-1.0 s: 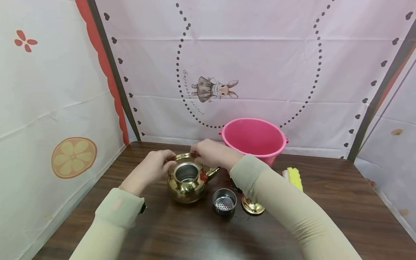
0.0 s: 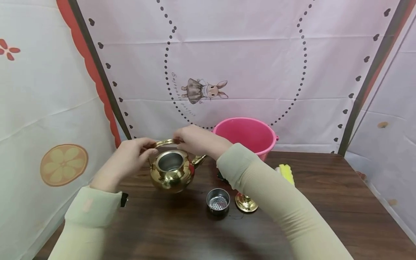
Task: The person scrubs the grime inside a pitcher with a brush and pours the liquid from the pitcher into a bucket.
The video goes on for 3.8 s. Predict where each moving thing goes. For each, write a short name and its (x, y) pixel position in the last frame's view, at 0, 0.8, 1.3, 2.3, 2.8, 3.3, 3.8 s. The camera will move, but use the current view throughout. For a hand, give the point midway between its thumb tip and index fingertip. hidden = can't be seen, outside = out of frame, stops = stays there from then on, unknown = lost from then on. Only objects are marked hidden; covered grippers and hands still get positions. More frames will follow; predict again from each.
gold metal teapot: (172, 170) (169, 164) (172, 155) (195, 134) (206, 127) (222, 122) (225, 123)
left hand: (151, 148) (146, 140) (150, 128) (174, 105) (186, 97) (204, 92) (210, 93)
right hand: (168, 146) (165, 137) (169, 126) (194, 105) (208, 98) (225, 93) (230, 95)

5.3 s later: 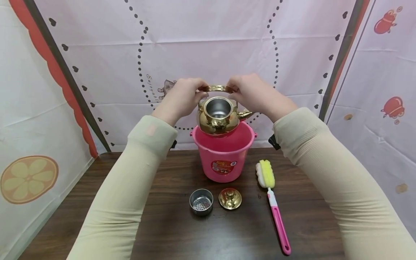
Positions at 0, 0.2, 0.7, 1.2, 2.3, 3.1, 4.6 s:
gold metal teapot: (218, 116) (219, 116) (219, 116) (219, 117) (220, 114) (221, 112) (220, 106)
left hand: (200, 93) (201, 95) (202, 101) (202, 107) (204, 122) (205, 134) (203, 139)
right hand: (220, 96) (219, 98) (220, 103) (222, 109) (223, 123) (225, 133) (225, 140)

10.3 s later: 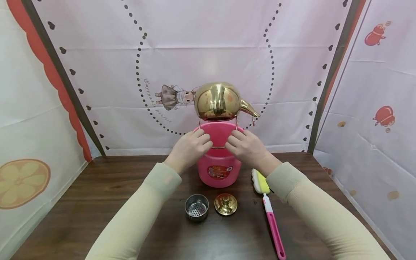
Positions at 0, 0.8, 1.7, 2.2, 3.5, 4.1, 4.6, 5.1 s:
gold metal teapot: (218, 102) (218, 104) (214, 112) (214, 116) (212, 126) (201, 128) (185, 131) (173, 137)
left hand: (201, 142) (198, 138) (196, 130) (199, 125) (194, 105) (182, 98) (167, 97) (152, 101)
right hand: (221, 142) (223, 138) (219, 129) (217, 125) (214, 109) (201, 105) (186, 105) (173, 110)

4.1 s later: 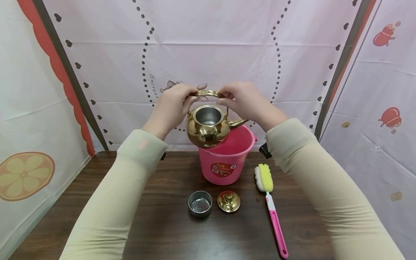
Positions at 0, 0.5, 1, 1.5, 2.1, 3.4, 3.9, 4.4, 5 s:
gold metal teapot: (208, 126) (192, 128) (180, 133) (171, 142) (164, 154) (161, 169) (162, 173) (163, 176) (164, 179)
left hand: (189, 95) (175, 93) (160, 97) (150, 105) (144, 119) (141, 140) (143, 146) (144, 152) (144, 154)
right hand: (209, 102) (194, 102) (181, 107) (170, 116) (163, 129) (158, 146) (159, 152) (160, 157) (159, 158)

